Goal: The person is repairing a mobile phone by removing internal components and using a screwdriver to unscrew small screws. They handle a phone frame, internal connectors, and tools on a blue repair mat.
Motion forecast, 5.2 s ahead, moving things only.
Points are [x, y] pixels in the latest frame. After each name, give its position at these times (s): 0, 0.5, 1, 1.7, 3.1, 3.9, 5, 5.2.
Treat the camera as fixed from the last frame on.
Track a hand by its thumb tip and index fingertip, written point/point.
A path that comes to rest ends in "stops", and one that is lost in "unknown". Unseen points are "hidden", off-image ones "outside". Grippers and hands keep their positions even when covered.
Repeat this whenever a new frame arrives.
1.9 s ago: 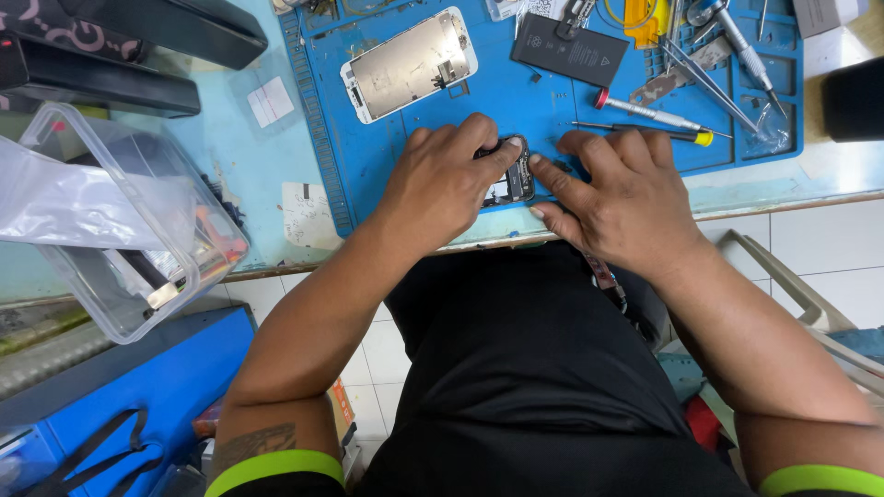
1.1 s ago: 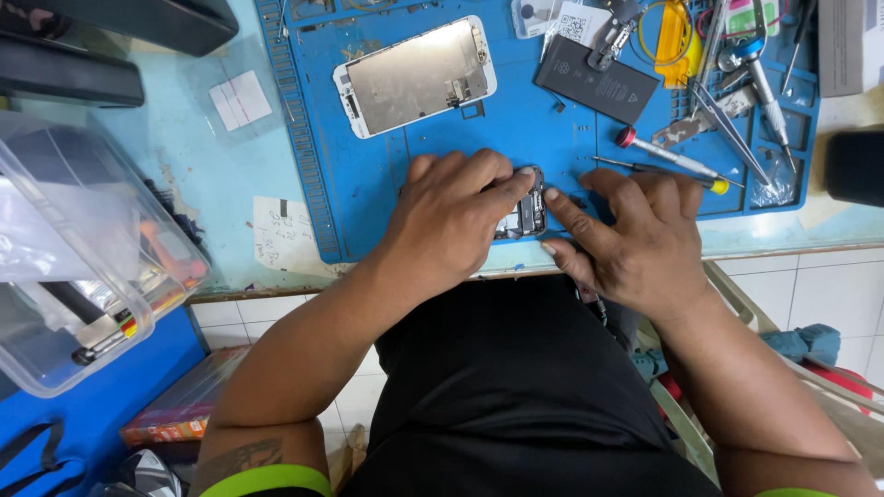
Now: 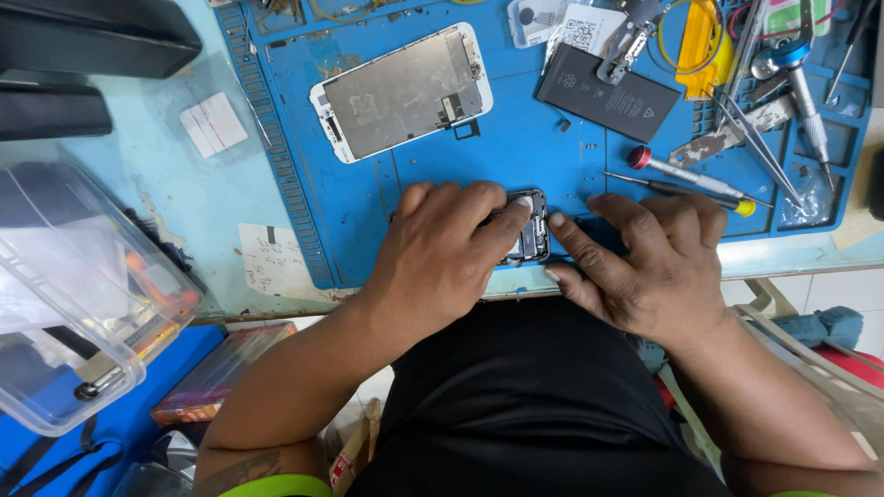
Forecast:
opened phone frame: [514, 237] [524, 229] [507, 238] [489, 241] [490, 235] [497, 243] [506, 234] [510, 234]
left hand: [500, 237]/[527, 203] [501, 234]/[534, 200] [503, 228]/[537, 213] [512, 206]/[535, 208] [475, 207]/[530, 211] [490, 219]/[526, 207] [506, 222]/[514, 208] [508, 224]/[518, 208]
right hand: [547, 266]/[552, 217] [550, 261]/[553, 209] [550, 262]/[556, 213] [549, 265]/[543, 219] [553, 280]/[576, 270] [542, 241]/[559, 239] [566, 246]/[580, 243] [569, 245]/[576, 238]

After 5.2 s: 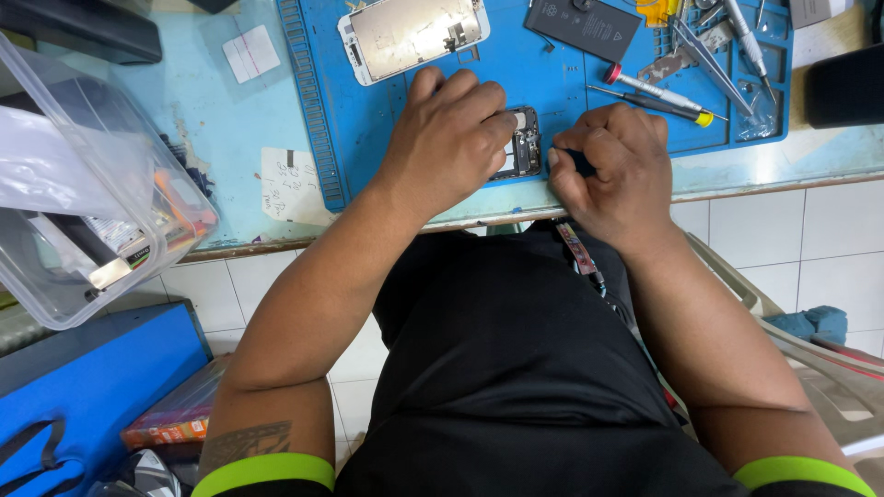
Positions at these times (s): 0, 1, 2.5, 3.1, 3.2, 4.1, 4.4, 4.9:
left hand: [502, 143]/[511, 125] [519, 147]/[505, 138] stops
right hand: [555, 159]/[560, 147] [531, 146]/[540, 134] [532, 152]/[542, 131] [540, 146]/[548, 119] [546, 146]/[555, 122] [537, 136]/[554, 130] [537, 128]/[552, 126] [528, 121]/[537, 106]

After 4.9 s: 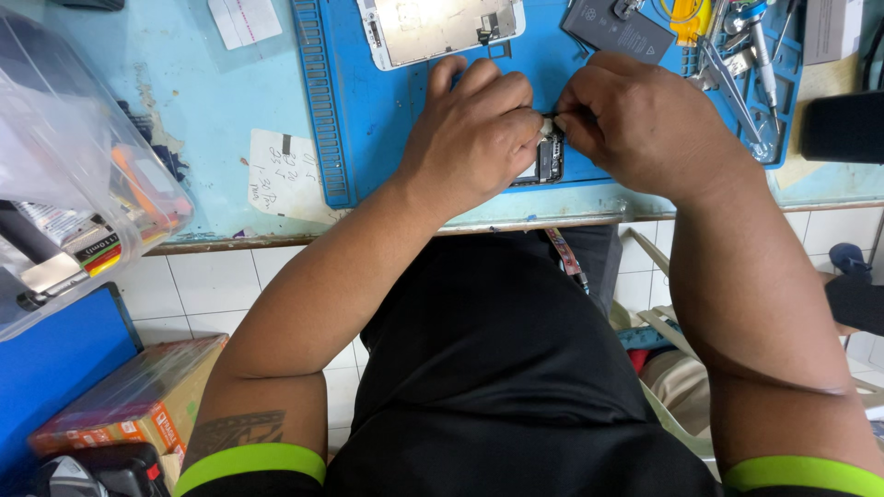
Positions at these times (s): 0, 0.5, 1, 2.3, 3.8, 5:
opened phone frame: [536, 155] [535, 156] [537, 159] [538, 158] [549, 155] [544, 123]
left hand: [536, 135]/[531, 136] [541, 140]/[531, 136] [541, 140]/[532, 138] [533, 144]/[538, 130] [545, 133]/[534, 134] [534, 137]/[514, 144]
right hand: [564, 125]/[576, 110] [573, 122]/[581, 105] [561, 141]/[571, 127] [563, 143]/[566, 125] [563, 137]/[573, 128] [540, 160]/[556, 148]

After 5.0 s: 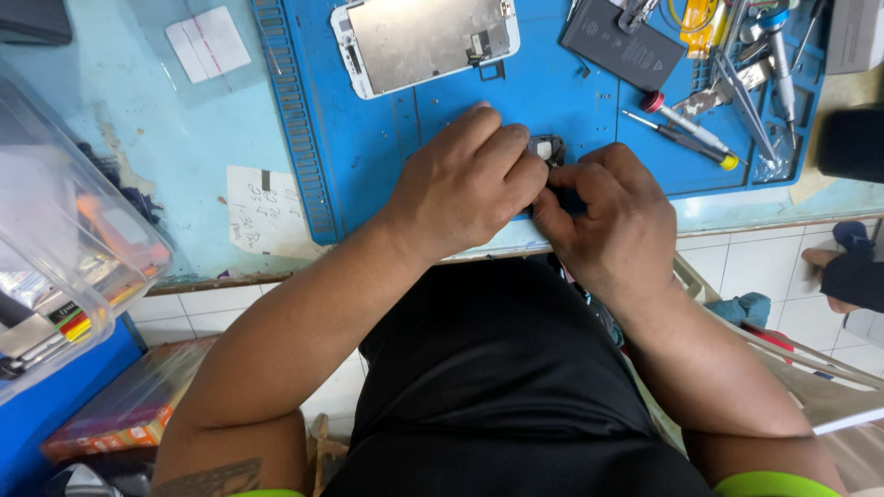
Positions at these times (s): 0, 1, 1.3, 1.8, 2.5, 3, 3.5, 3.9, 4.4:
opened phone frame: [541, 155] [539, 187] [552, 164] [541, 181] [535, 189] [539, 180] [536, 185] [529, 182] [521, 199]
left hand: [531, 171]/[509, 179] [535, 175]/[528, 169] [535, 175]/[526, 169] [531, 164]/[518, 173] [530, 169]/[523, 168] [530, 167]/[526, 162] [530, 165]/[518, 167] [523, 171]/[525, 166] [525, 160]/[536, 155]
right hand: [538, 191]/[555, 180] [554, 211]/[566, 190] [543, 198]/[556, 180] [564, 194]/[556, 175] [567, 199]/[553, 183] [543, 201]/[554, 194] [548, 204]/[553, 191] [634, 193]/[641, 201] [761, 160]/[763, 157]

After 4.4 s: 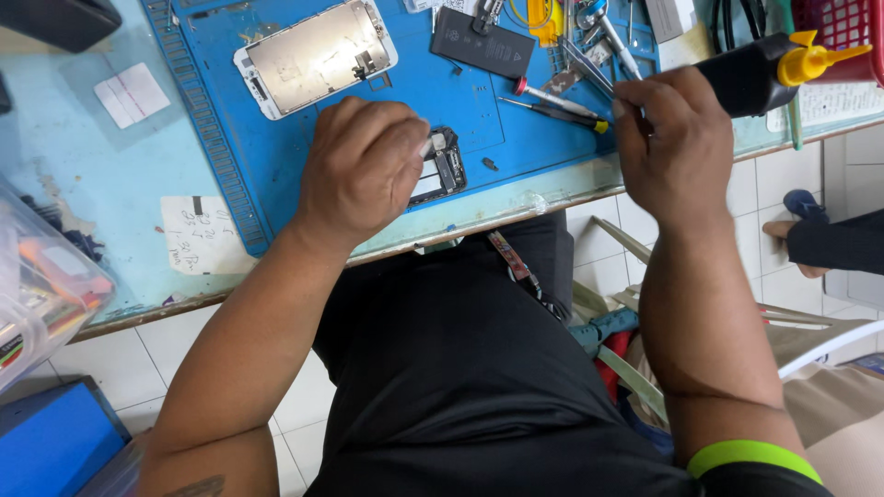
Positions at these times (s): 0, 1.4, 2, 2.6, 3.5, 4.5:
silver screwdriver with red cap: [558, 101] [505, 190] [496, 186] [493, 193] [467, 189] [482, 185]
opened phone frame: [425, 173] [406, 171] stops
left hand: [422, 140]/[425, 130] [454, 227]/[445, 195] [462, 227]/[446, 195] [464, 229]/[447, 196] [460, 227]/[447, 195] [452, 223]/[444, 194]
right hand: [627, 104]/[626, 101] [498, 202]/[549, 172] [492, 196]/[539, 163] [490, 200]/[534, 178] [464, 202]/[482, 153] [480, 189]/[505, 139]

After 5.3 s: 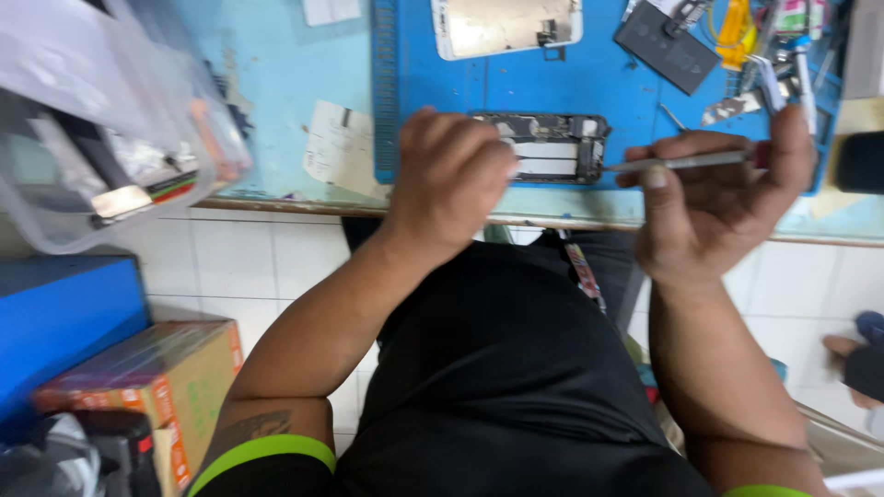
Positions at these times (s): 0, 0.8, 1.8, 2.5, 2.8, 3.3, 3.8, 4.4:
silver screwdriver with red cap: [691, 160] [660, 179] [630, 186] [641, 182] [637, 178] [651, 170] [682, 167] [782, 170]
left hand: [514, 159]/[507, 158] [438, 156]/[443, 140] [547, 259]/[572, 225] [545, 233]/[566, 200] [547, 231]/[564, 200] [547, 230]/[561, 201] [564, 209]/[560, 178] [431, 160]/[433, 148]
right hand: [656, 179]/[776, 132] [628, 181]/[715, 144] [616, 189]/[660, 161] [623, 189]/[675, 147] [623, 193]/[683, 144] [621, 174]/[693, 131] [652, 178]/[758, 135] [723, 169]/[844, 141]

